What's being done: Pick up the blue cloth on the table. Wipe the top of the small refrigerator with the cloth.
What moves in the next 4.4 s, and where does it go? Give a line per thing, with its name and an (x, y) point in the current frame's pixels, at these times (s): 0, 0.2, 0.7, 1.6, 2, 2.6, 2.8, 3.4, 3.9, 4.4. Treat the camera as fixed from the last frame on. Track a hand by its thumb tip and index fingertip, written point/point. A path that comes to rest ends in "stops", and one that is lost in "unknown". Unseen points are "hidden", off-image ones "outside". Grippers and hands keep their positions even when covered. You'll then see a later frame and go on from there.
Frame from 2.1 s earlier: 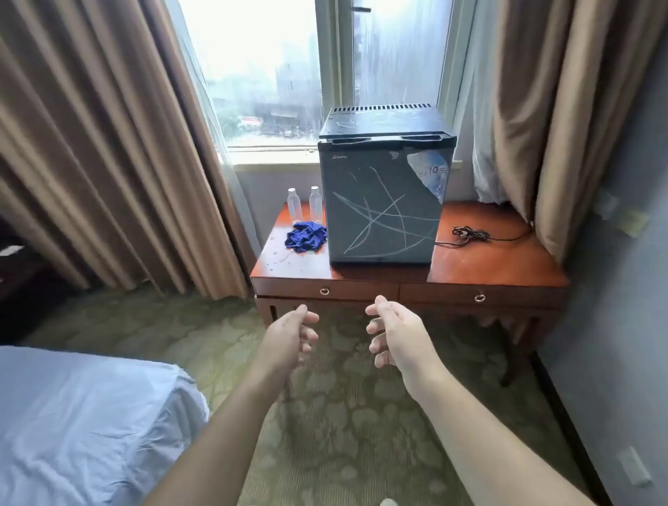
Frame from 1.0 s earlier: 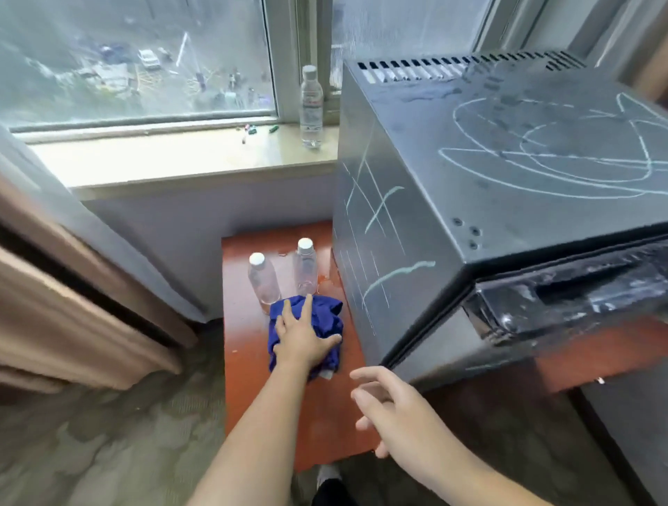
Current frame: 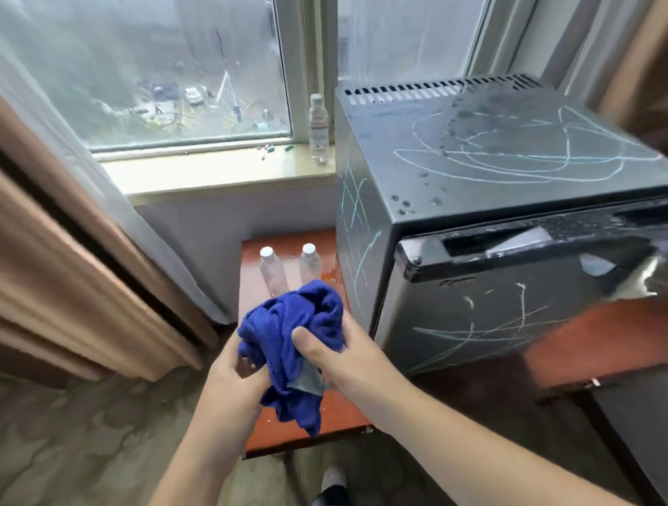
blue cloth: (292, 344) (308, 296) (455, 208) (411, 162) (375, 103) (419, 168) (443, 162) (559, 130) (555, 157) (511, 89)
left hand: (300, 365)/(288, 322) (338, 333)/(305, 270) (437, 236)/(450, 187) (407, 159)/(419, 108) (364, 95)/(368, 64) (420, 153)/(417, 115) (453, 156)/(448, 105) (573, 129)/(571, 97) (592, 153)/(589, 117) (514, 88)/(520, 81)
right hand: (287, 334)/(297, 296) (310, 327)/(323, 252) (478, 249)/(469, 183) (422, 156)/(416, 116) (385, 98)/(386, 72) (430, 177)/(419, 139) (462, 162)/(443, 132) (583, 133)/(565, 114) (598, 149)/(570, 124) (529, 85)/(519, 75)

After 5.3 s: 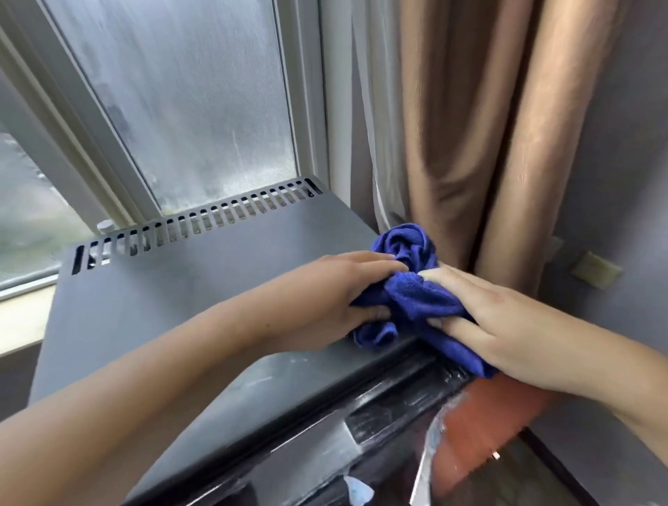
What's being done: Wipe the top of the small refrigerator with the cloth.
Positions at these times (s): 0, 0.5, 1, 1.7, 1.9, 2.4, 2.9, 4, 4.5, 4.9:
blue cloth: (412, 294) (224, 382) (126, 376) (354, 255) (288, 250) (61, 303) (213, 304) (178, 246) (62, 301) (43, 358)
left hand: (391, 306)/(414, 266) (197, 438)/(227, 352) (122, 431)/(138, 359) (339, 270)/(347, 230) (265, 266)/(279, 225) (23, 345)/(49, 280) (188, 329)/(215, 265) (129, 267)/(164, 230) outside/(54, 281) outside/(27, 328)
right hand: (422, 313)/(401, 279) (247, 405)/(232, 354) (161, 394)/(151, 343) (377, 270)/(357, 249) (308, 262)/(290, 236) (108, 304)/(97, 281) (240, 320)/(217, 271) (208, 252)/(196, 225) (105, 309)/(97, 282) (92, 361)/(78, 326)

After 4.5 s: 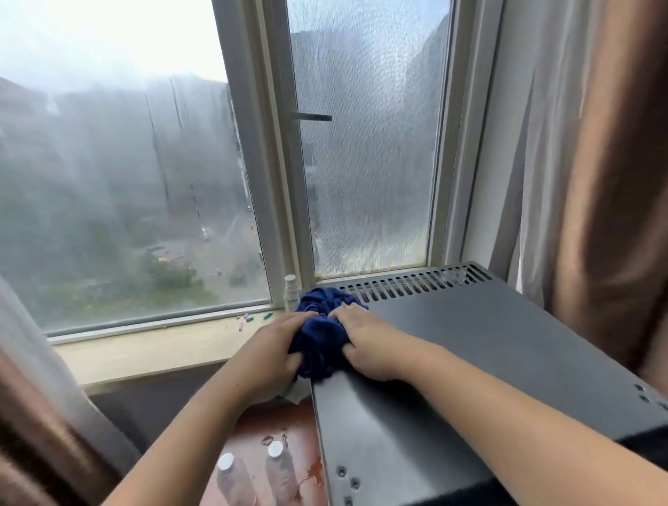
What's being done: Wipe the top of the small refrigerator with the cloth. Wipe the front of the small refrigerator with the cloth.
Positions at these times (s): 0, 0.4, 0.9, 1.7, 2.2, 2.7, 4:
blue cloth: (322, 332) (326, 370) (316, 359) (321, 296) (374, 400) outside outside
left hand: (292, 355)/(322, 316) (298, 399)/(326, 346) (299, 380)/(325, 348) (295, 308)/(318, 280) (335, 439)/(371, 376) outside/(634, 470) outside
right hand: (345, 344)/(334, 323) (353, 381)/(335, 353) (340, 366)/(325, 341) (338, 305)/(331, 293) (405, 422)/(379, 394) outside/(624, 485) outside

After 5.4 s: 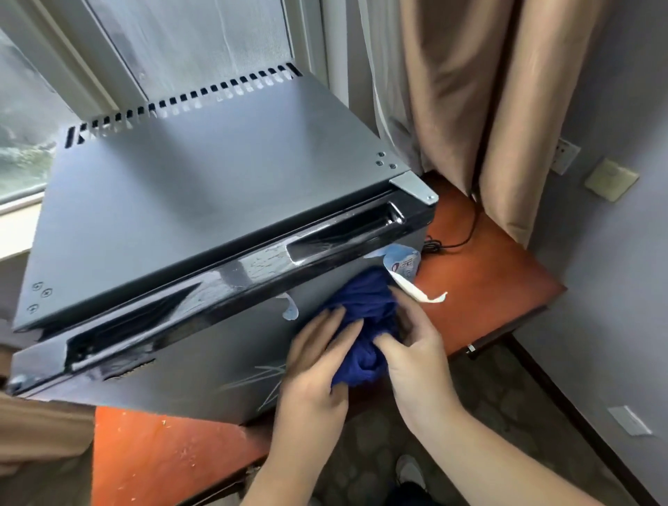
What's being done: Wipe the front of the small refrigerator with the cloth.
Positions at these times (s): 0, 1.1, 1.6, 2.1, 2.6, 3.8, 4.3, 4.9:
blue cloth: (361, 323) (237, 402) (257, 375) (306, 419) (301, 378) (397, 344) (393, 352) (365, 359)
left hand: (336, 375)/(355, 317) (206, 461)/(227, 394) (228, 433)/(242, 383) (278, 476)/(299, 409) (265, 435)/(292, 368) (373, 373)/(392, 324) (376, 358)/(353, 357) (358, 356)/(362, 350)
right hand: (375, 339)/(375, 290) (254, 412)/(251, 356) (279, 381)/(275, 334) (324, 414)/(317, 378) (311, 372)/(316, 340) (405, 336)/(402, 314) (411, 337)/(395, 328) (386, 346)/(379, 336)

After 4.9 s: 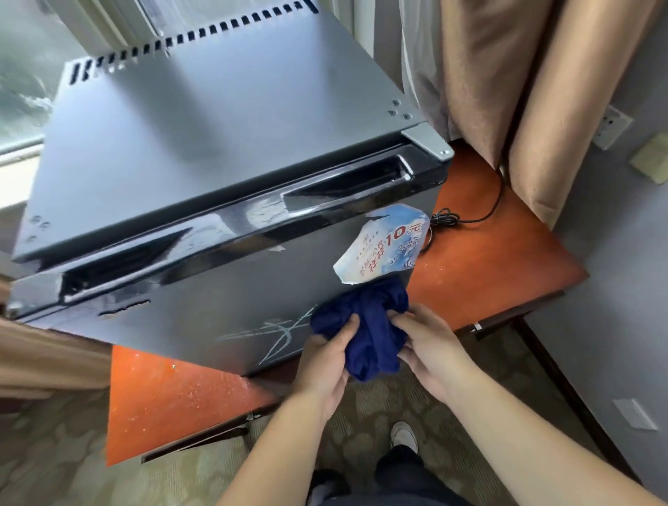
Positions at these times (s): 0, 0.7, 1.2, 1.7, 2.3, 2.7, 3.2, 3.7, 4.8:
blue cloth: (365, 326) (126, 390) (204, 364) (247, 321) (275, 318) (243, 373) (370, 322) (361, 335) (243, 382)
left hand: (358, 321)/(364, 317) (114, 376)/(102, 394) (188, 351)/(197, 370) (236, 319)/(256, 324) (269, 312)/(287, 326) (227, 370)/(246, 359) (360, 311)/(371, 308) (345, 329)/(353, 323) (212, 364)/(240, 358)
right hand: (388, 314)/(383, 304) (166, 369)/(181, 345) (243, 349)/(241, 329) (273, 302)/(267, 274) (303, 297)/(295, 265) (251, 382)/(264, 335) (381, 325)/(376, 304) (372, 338)/(365, 325) (260, 355)/(259, 365)

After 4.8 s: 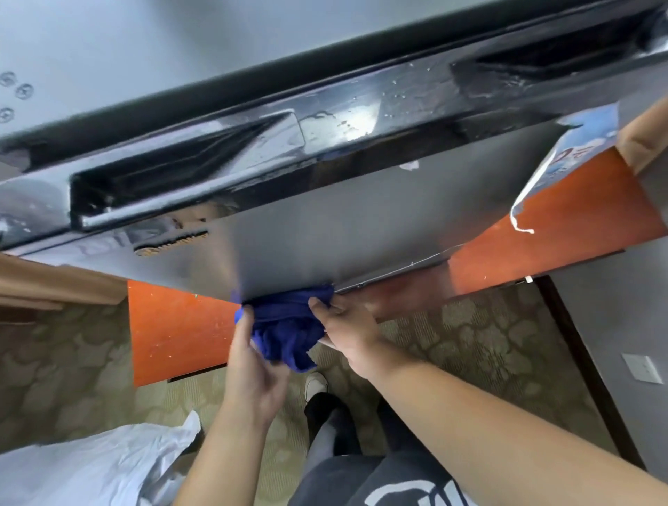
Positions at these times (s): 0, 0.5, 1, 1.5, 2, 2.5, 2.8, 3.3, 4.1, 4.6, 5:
blue cloth: (286, 326) (469, 270) (361, 302) (249, 337) (365, 301) (434, 283) (387, 294) (269, 331) (428, 287) (411, 286) (300, 319)
left hand: (252, 305)/(281, 298) (444, 256)/(450, 255) (340, 293)/(347, 291) (225, 328)/(246, 319) (343, 290)/(356, 284) (416, 275)/(421, 271) (369, 285)/(374, 280) (256, 322)/(264, 317) (412, 277)/(416, 278) (395, 281)/(402, 277) (285, 311)/(293, 309)
right hand: (305, 297)/(302, 307) (493, 256)/(500, 252) (382, 300)/(375, 290) (263, 337)/(269, 342) (369, 301)/(369, 284) (439, 281)/(435, 264) (393, 293)/(393, 284) (268, 327)/(283, 326) (438, 286)/(435, 278) (420, 287)/(421, 278) (306, 316)/(317, 323)

